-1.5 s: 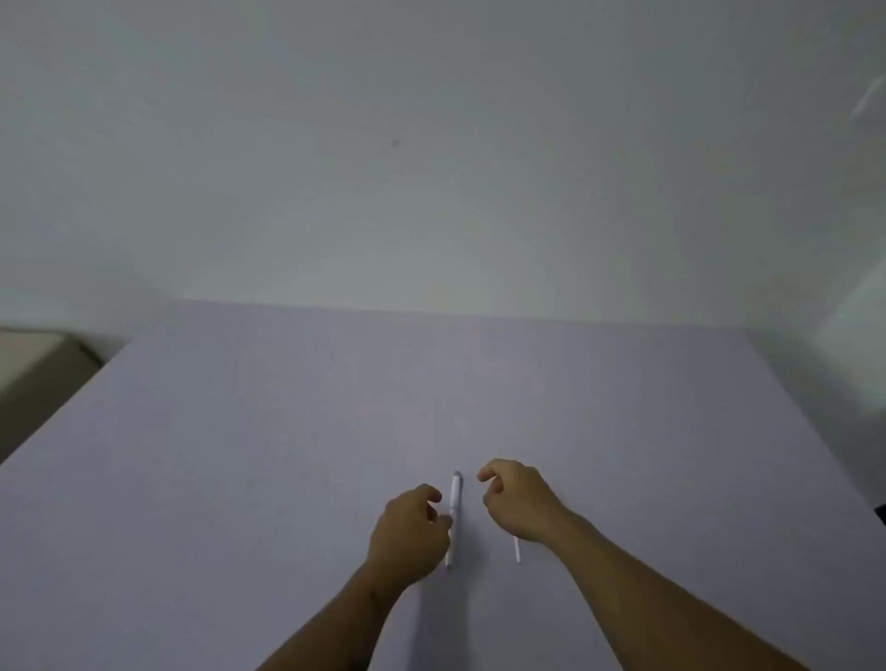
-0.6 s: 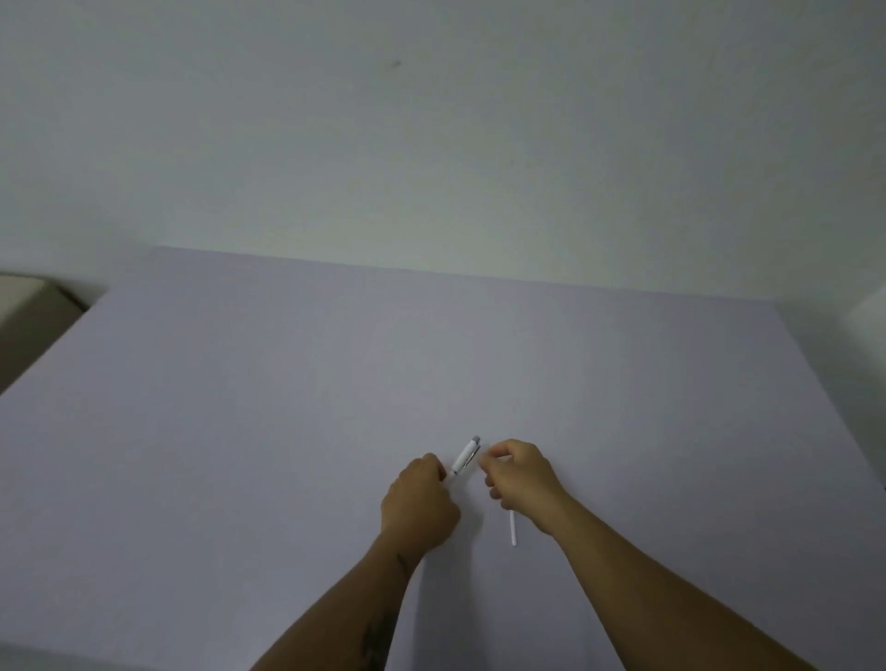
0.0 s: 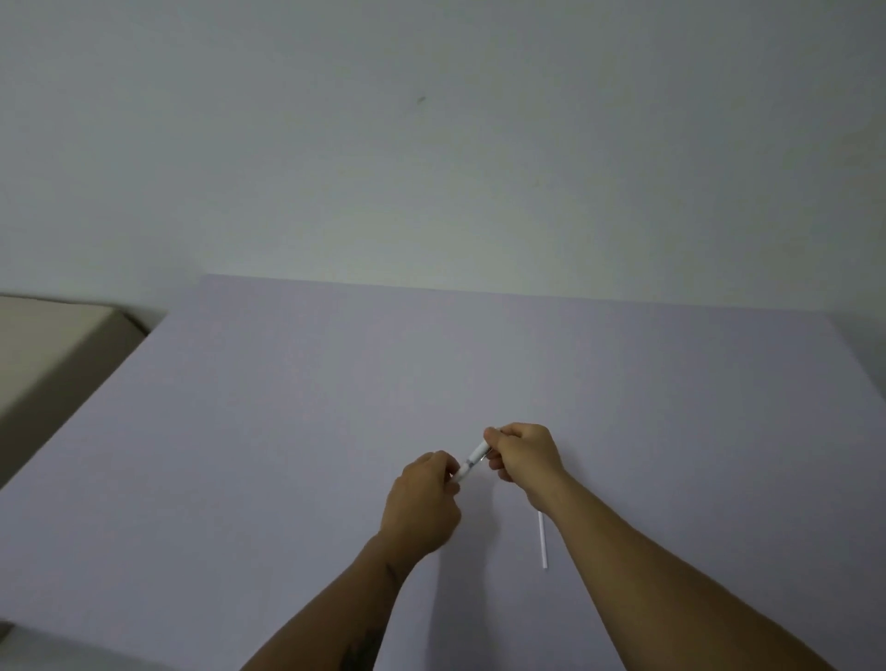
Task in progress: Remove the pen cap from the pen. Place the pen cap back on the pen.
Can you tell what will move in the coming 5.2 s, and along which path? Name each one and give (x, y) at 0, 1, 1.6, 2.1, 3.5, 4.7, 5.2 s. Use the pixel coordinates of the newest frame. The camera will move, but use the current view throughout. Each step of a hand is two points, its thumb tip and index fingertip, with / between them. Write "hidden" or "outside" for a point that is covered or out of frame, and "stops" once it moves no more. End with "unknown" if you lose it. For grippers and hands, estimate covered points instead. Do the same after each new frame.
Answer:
white pen barrel: (458, 477) (419, 485) (469, 492) (483, 494) (405, 501) (393, 500) (393, 501)
white pen cap with clip: (480, 451) (482, 476) (484, 463) (484, 463) hidden hidden hidden
silver pen tip cone: hidden (436, 462) (486, 471) (500, 475) (433, 463) (422, 458) (421, 459)
left hand: (445, 481)/(454, 479) (414, 491)/(421, 486) (468, 503)/(468, 494) (476, 501)/(484, 501) (415, 489)/(418, 488) (402, 488)/(405, 489) (400, 490)/(403, 490)
right hand: (492, 433)/(488, 447) (489, 454)/(494, 454) (485, 470)/(482, 482) (509, 477)/(492, 476) (431, 455)/(430, 458) (424, 461)/(409, 461) (425, 461)/(411, 460)

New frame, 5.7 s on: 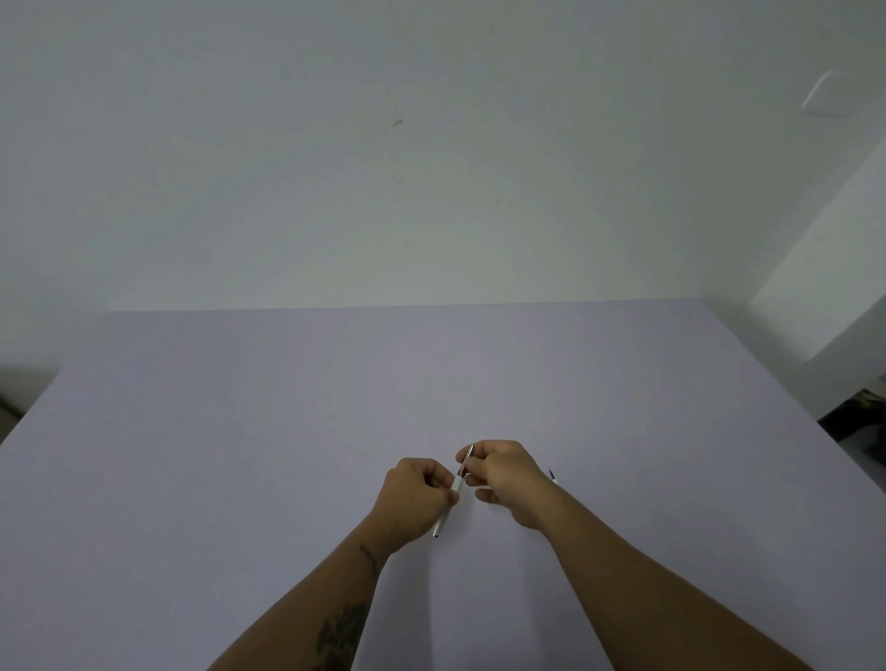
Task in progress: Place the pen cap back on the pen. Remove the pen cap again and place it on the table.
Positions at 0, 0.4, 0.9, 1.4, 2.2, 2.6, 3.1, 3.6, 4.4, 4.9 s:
white pen barrel: (448, 506) (446, 507) (445, 510) (441, 508) (435, 512) (437, 512) (436, 514) (438, 515) (433, 500) (413, 487)
silver pen tip cone: (467, 459) (466, 461) (464, 463) (462, 461) (459, 466) (461, 463) (462, 466) (467, 468) (479, 438) (462, 457)
clear refill with dark ink: hidden hidden hidden hidden hidden hidden hidden hidden (443, 461) (416, 462)
left hand: (450, 495)/(455, 492) (449, 495)/(452, 494) (447, 499)/(451, 497) (443, 497)/(448, 496) (438, 500)/(444, 498) (441, 501)/(444, 500) (440, 504)/(444, 503) (440, 508)/(445, 505) (434, 491)/(436, 489) (411, 489)/(416, 486)
right hand: (471, 463)/(455, 463) (464, 462)/(454, 466) (462, 464)/(454, 467) (460, 461)/(452, 465) (451, 470)/(447, 467) (459, 472)/(446, 465) (454, 473)/(451, 467) (463, 476)/(452, 473) (488, 439)/(481, 439) (462, 453)/(465, 439)

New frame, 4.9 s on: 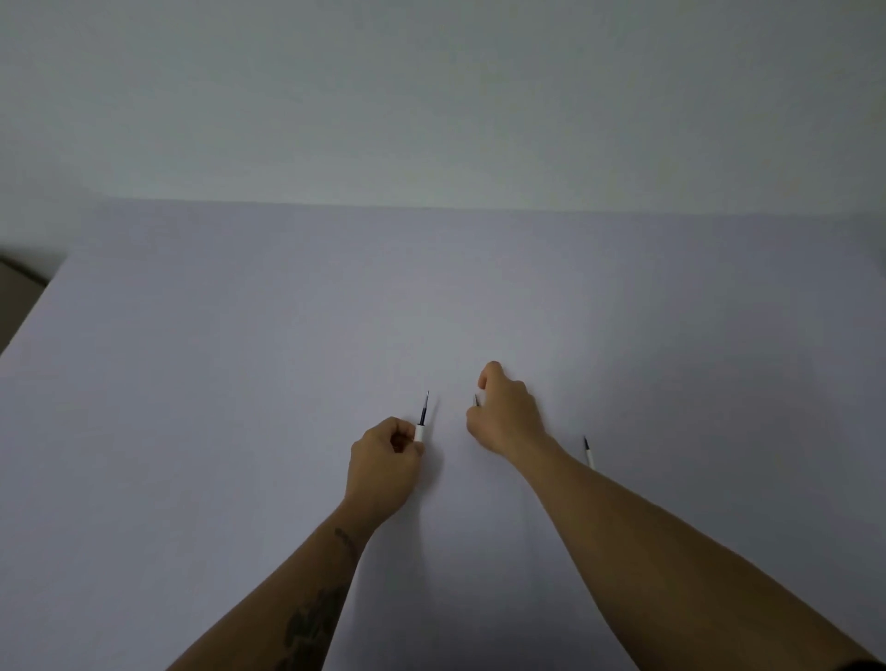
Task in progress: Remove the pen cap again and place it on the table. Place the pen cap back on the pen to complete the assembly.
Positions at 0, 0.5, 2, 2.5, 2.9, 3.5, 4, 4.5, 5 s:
white pen barrel: (417, 444) (421, 450) (470, 478) (498, 468) (499, 471) (494, 475) (469, 469) (452, 461) (420, 451)
clear refill with dark ink: (424, 414) (428, 424) (518, 468) (583, 469) (571, 469) stops
white refill with black tip: (590, 457) (590, 457) (590, 457) (590, 457) (590, 457) (592, 459) (506, 415) (469, 430) (430, 420)
left hand: (414, 445)/(420, 443) (420, 451)/(423, 448) (467, 465)/(473, 470) (497, 460)/(498, 462) (499, 466)/(499, 467) (486, 472)/(488, 480) (463, 470)/(475, 474) (452, 464)/(456, 464) (421, 454)/(420, 453)
right hand: (480, 407)/(485, 391) (483, 415)/(473, 405) (517, 458)/(508, 448) (582, 469)/(584, 469) (587, 459)/(593, 457) (593, 481)/(599, 469) (520, 409)/(513, 421) (475, 441)/(471, 429) (482, 420)/(483, 408)

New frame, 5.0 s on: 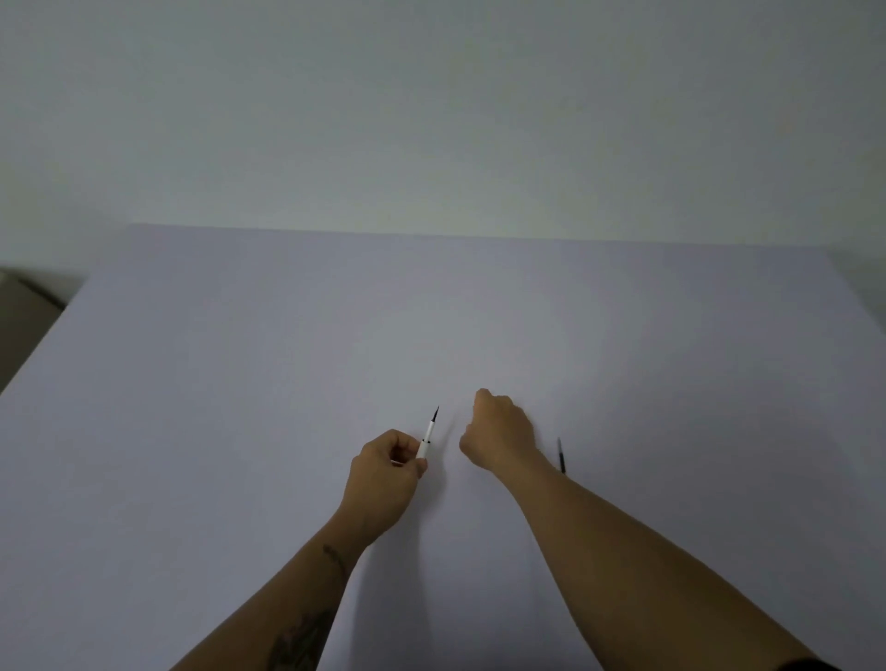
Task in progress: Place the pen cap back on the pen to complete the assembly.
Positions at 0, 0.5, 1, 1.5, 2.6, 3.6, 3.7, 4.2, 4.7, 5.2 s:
white pen barrel: (421, 458) (410, 474) (414, 478) (413, 478) (421, 464) (425, 479) stops
silver pen tip cone: (473, 421) (465, 418) (455, 415) (465, 419) (447, 444) (450, 464) stops
white refill with black tip: (431, 429) (421, 447) (427, 454) (431, 454) hidden hidden hidden hidden hidden hidden
left hand: (421, 461)/(421, 459) (411, 478)/(410, 477) (412, 482)/(413, 483) (411, 486)/(411, 487) (415, 468)/(421, 469) (420, 484)/(425, 483) stops
right hand: (480, 430)/(481, 418) (471, 425)/(464, 422) (449, 422)/(449, 413) (461, 422)/(461, 413) (441, 444)/(444, 446) (446, 447)/(457, 476) (449, 440)/(450, 473) (456, 454)/(451, 461) (451, 464)/(443, 452) (452, 465)/(445, 466)

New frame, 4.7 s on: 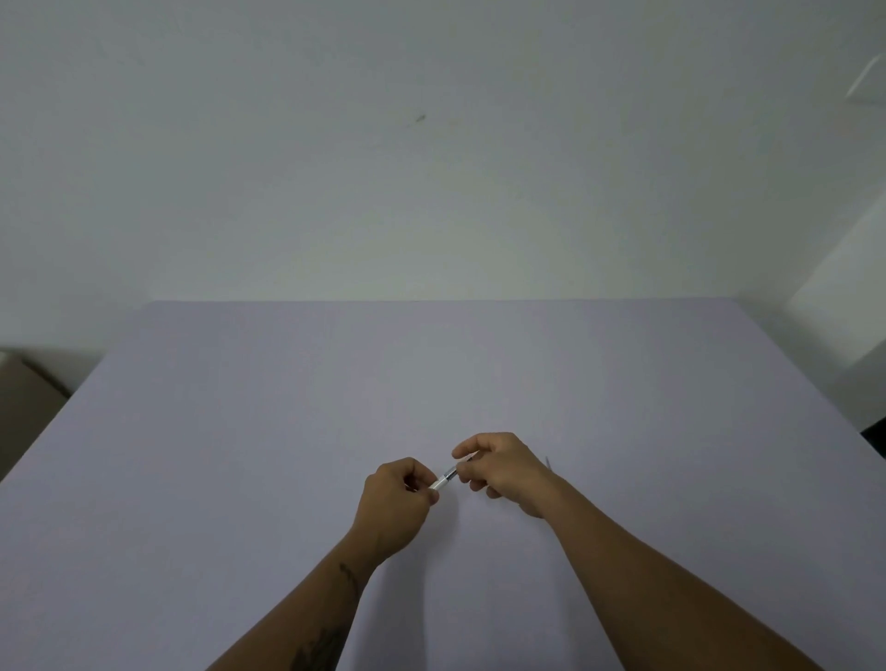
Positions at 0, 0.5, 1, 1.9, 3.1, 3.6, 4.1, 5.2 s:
white pen barrel: (436, 486) (438, 487) (445, 482) (444, 502) (445, 500) (446, 496) (443, 494) (455, 503)
silver pen tip cone: (460, 466) (460, 467) (466, 461) (458, 460) (459, 455) (464, 449) (459, 448) (474, 457)
left hand: (431, 493)/(436, 490) (433, 491)/(439, 489) (439, 486)/(445, 486) (444, 494)/(449, 493) (445, 490)/(449, 488) (446, 483)/(450, 482) (444, 481)/(447, 481) (457, 488)/(459, 488)
right hand: (461, 471)/(454, 462) (462, 472)/(457, 472) (470, 464)/(460, 458) (452, 456)/(453, 460) (459, 458)/(446, 457) (452, 448)/(456, 454) (455, 449)/(454, 455) (464, 458)/(474, 465)

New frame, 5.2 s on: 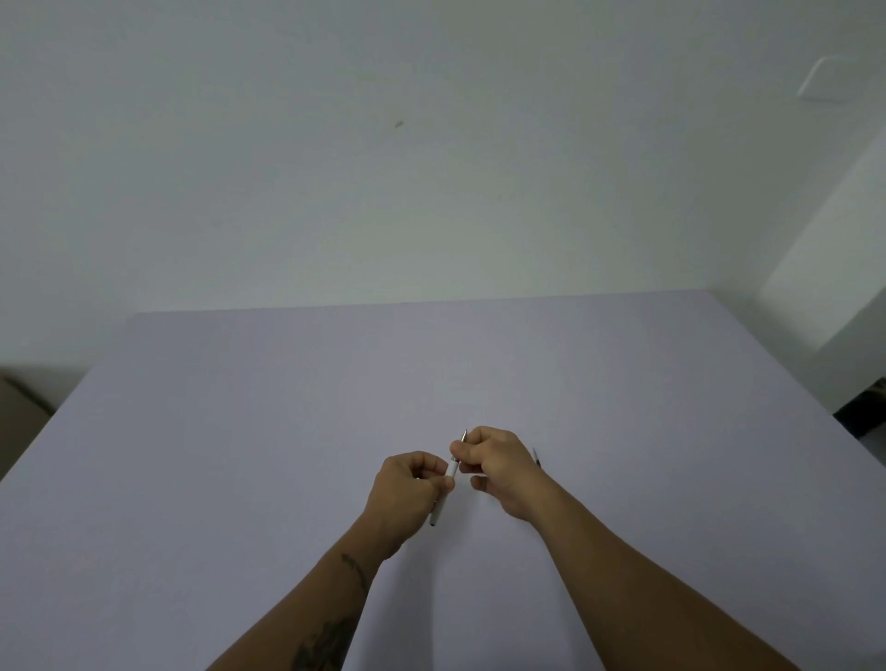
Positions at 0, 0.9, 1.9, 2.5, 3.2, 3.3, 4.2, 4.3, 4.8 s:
white pen barrel: (444, 493) (433, 492) (460, 468) (444, 470) (441, 469) (442, 467) (454, 456) (472, 451) (529, 502)
white pen cap with clip: hidden hidden hidden (502, 446) (479, 420) (473, 413) (467, 420) (486, 416) (513, 455)
left hand: (446, 478)/(448, 478) (435, 481)/(438, 481) (459, 469)/(461, 468) (443, 471)/(446, 472) (439, 470)/(444, 470) (440, 469)/(446, 468) (456, 464)/(452, 458) (459, 463)/(459, 464) (469, 531)/(444, 464)
right hand: (452, 449)/(461, 454) (447, 446)/(440, 452) (472, 437)/(469, 447) (510, 445)/(513, 442) (477, 430)/(472, 426) (470, 424)/(467, 418) (459, 449)/(454, 446) (476, 442)/(470, 442) (524, 481)/(520, 479)

